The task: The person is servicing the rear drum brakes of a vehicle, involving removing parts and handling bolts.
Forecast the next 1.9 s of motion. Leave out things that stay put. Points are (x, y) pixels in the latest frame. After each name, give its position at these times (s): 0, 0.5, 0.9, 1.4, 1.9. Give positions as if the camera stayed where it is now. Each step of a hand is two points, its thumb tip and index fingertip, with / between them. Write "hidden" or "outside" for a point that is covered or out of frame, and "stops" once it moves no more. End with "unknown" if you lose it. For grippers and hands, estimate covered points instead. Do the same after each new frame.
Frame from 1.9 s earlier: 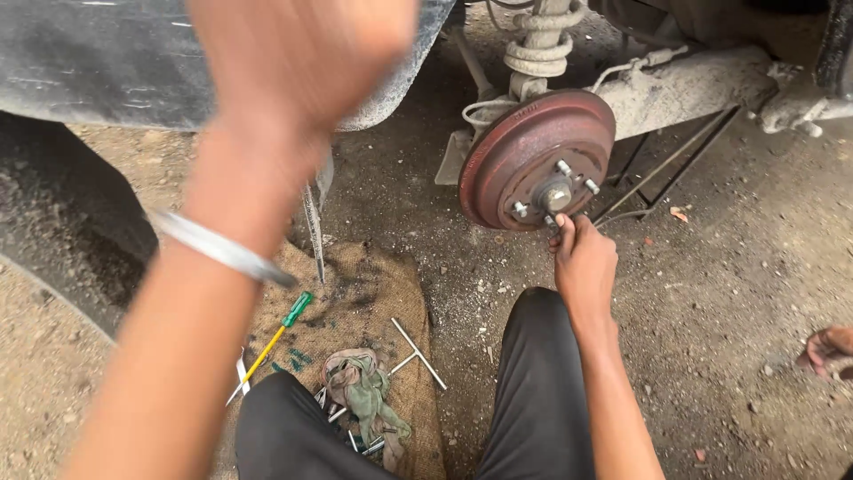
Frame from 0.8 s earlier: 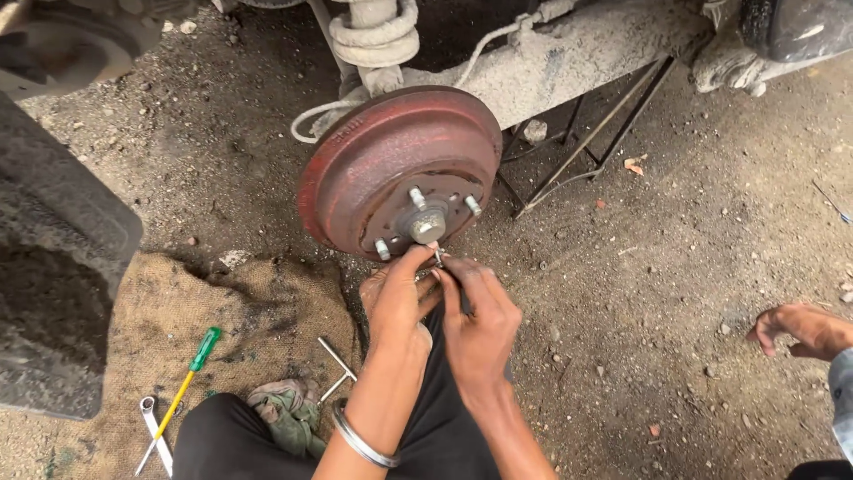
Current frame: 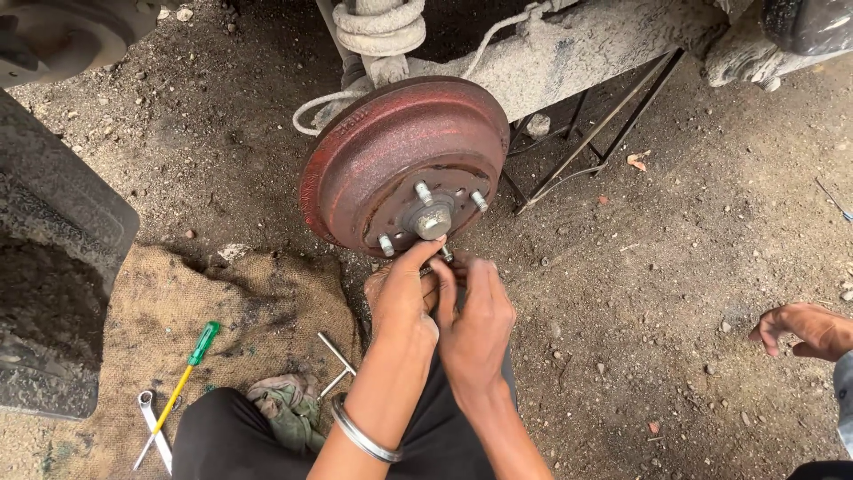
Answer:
small steel bolt: (446, 253) (445, 248) (441, 251) (444, 248) (475, 232)
left hand: (437, 240)/(428, 243) (433, 242)/(428, 246) (431, 247)/(438, 243) (425, 255)/(435, 253) outside
right hand: (448, 266)/(457, 258) (448, 264)/(455, 262) (443, 250)/(450, 276) (454, 250)/(449, 267) (357, 352)/(346, 356)

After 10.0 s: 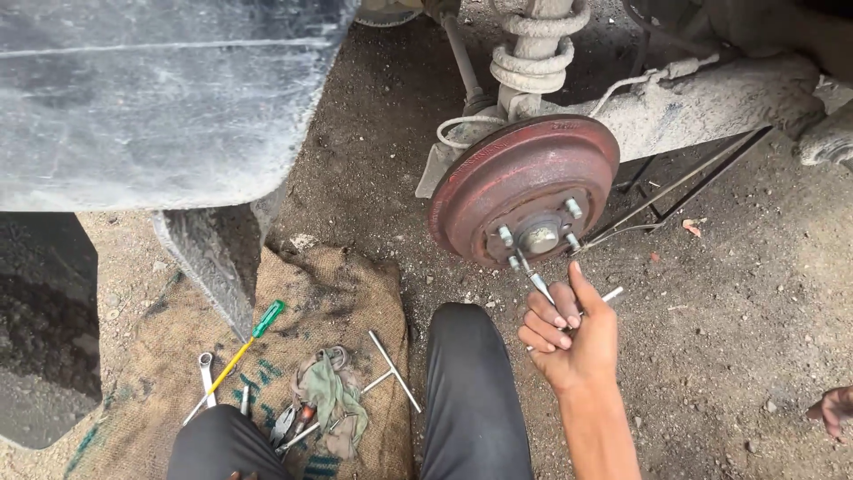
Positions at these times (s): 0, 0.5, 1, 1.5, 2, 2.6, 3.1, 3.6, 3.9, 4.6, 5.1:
small steel bolt: (522, 261) (518, 269) (523, 267) (516, 269) (518, 262) (515, 263) (524, 244) (512, 270) (501, 272) (508, 277) (509, 273)
chrome sliding T-handle socket wrench: (562, 312) (548, 324) (550, 318) (547, 324) (544, 310) (543, 314) (537, 316) (532, 318) (523, 319) (542, 324) (539, 322)
right hand: (578, 264)/(581, 321) (576, 279)/(568, 334) (584, 272)/(564, 327) (563, 282)/(608, 261) (545, 339)/(536, 313) (540, 339)/(536, 322) (531, 330)/(540, 325) (518, 329)/(540, 342) (526, 332)/(540, 337) (541, 334)/(555, 330) (545, 329)/(567, 339)

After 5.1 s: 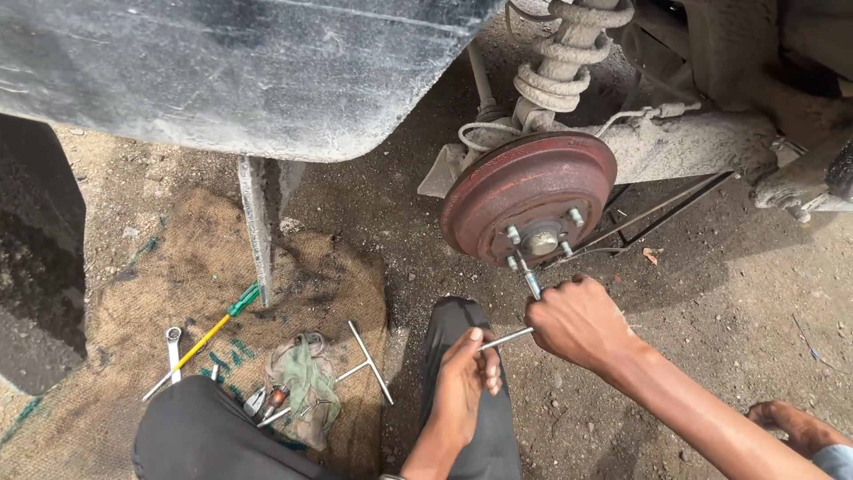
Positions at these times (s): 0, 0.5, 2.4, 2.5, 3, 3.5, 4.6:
chrome sliding T-handle socket wrench: (541, 308) (541, 305) hidden hidden (511, 316) (525, 305) (527, 303)
left hand: (472, 329)/(494, 344) (429, 265)/(454, 298) (716, 227)/(662, 258) (674, 219)/(633, 258) (395, 341)/(411, 358) (409, 335)/(425, 350) (446, 331)/(464, 344)
right hand: (544, 316)/(563, 326) (515, 309)/(548, 324) (532, 367)/(536, 363) (533, 337)/(538, 334) (497, 359)/(500, 342) (516, 342)/(530, 337) (512, 331)/(527, 328)

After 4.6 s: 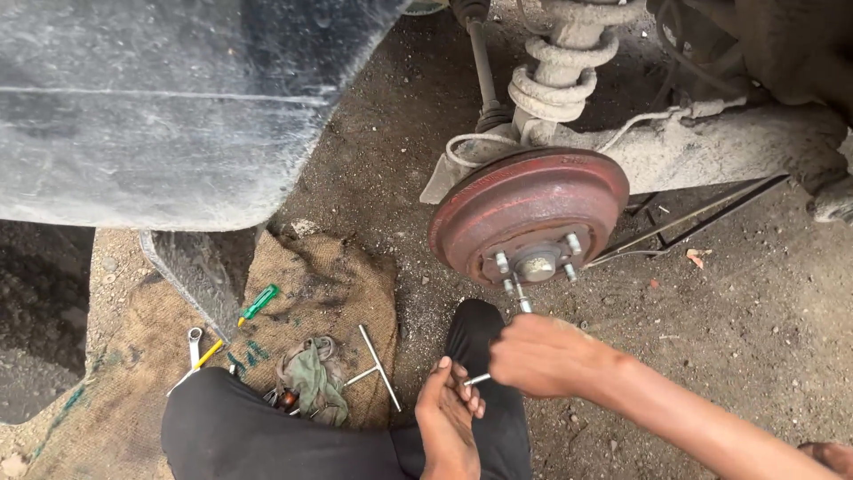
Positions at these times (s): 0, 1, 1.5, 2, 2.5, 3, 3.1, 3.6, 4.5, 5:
small steel bolt: (517, 287) (524, 285) (515, 290) (515, 290) (515, 290) (516, 297) (524, 293) (532, 303) (509, 281) (519, 286)
left hand: (441, 362)/(460, 377) (491, 307)/(484, 300) (502, 294)/(473, 305) (423, 320)/(442, 315) (460, 317)/(490, 286) (525, 230)/(564, 223) (528, 232)/(561, 232) (543, 391)/(550, 394) (558, 340)/(523, 333) (545, 356)/(548, 350)
right hand: (509, 372)/(526, 369) (522, 374)/(527, 366) (512, 386)/(526, 375) (485, 373)/(486, 360) (486, 395)/(481, 375) (486, 437)/(497, 399) (506, 432)/(516, 387) (544, 395)/(552, 341) (571, 303)/(583, 317) (581, 343)/(530, 325)

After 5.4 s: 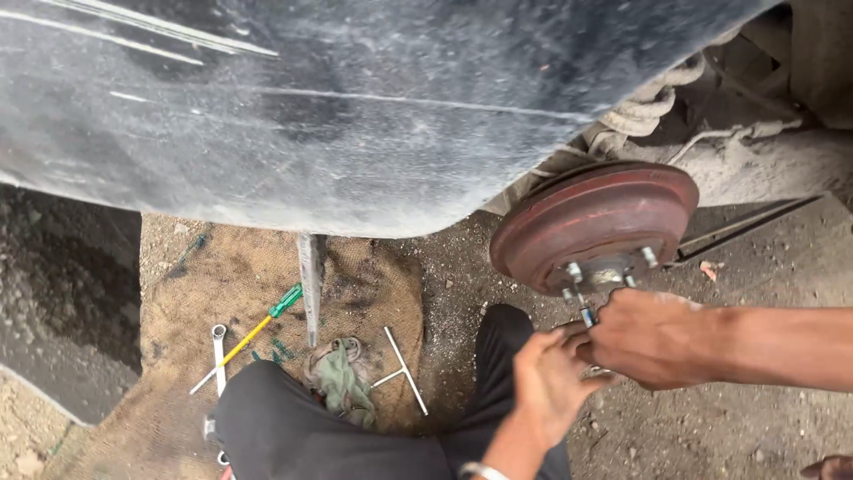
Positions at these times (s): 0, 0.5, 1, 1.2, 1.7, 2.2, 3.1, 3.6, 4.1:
small steel bolt: (581, 299) (581, 304) (568, 296) (563, 288) (555, 289) (568, 289) (573, 291) (572, 290) (578, 288)
chrome sliding T-handle socket wrench: (594, 336) (597, 348) (584, 339) (577, 332) (560, 331) (585, 333) (585, 332) (584, 334) (590, 337)
left hand: (554, 332)/(589, 328) (595, 315)/(624, 298) (610, 307)/(623, 290) (610, 302)/(622, 287) (578, 317)/(581, 306) (572, 323)/(601, 314) (574, 307)/(595, 306) (555, 307)/(587, 305) (592, 298)/(600, 324)
right hand: (621, 356)/(630, 350) (616, 367)/(624, 364) (615, 377)/(585, 357) (602, 380)/(585, 358) (573, 368)/(569, 352) (602, 352)/(585, 325) (613, 354)/(574, 335) (615, 344)/(579, 334) (616, 359)/(592, 352)

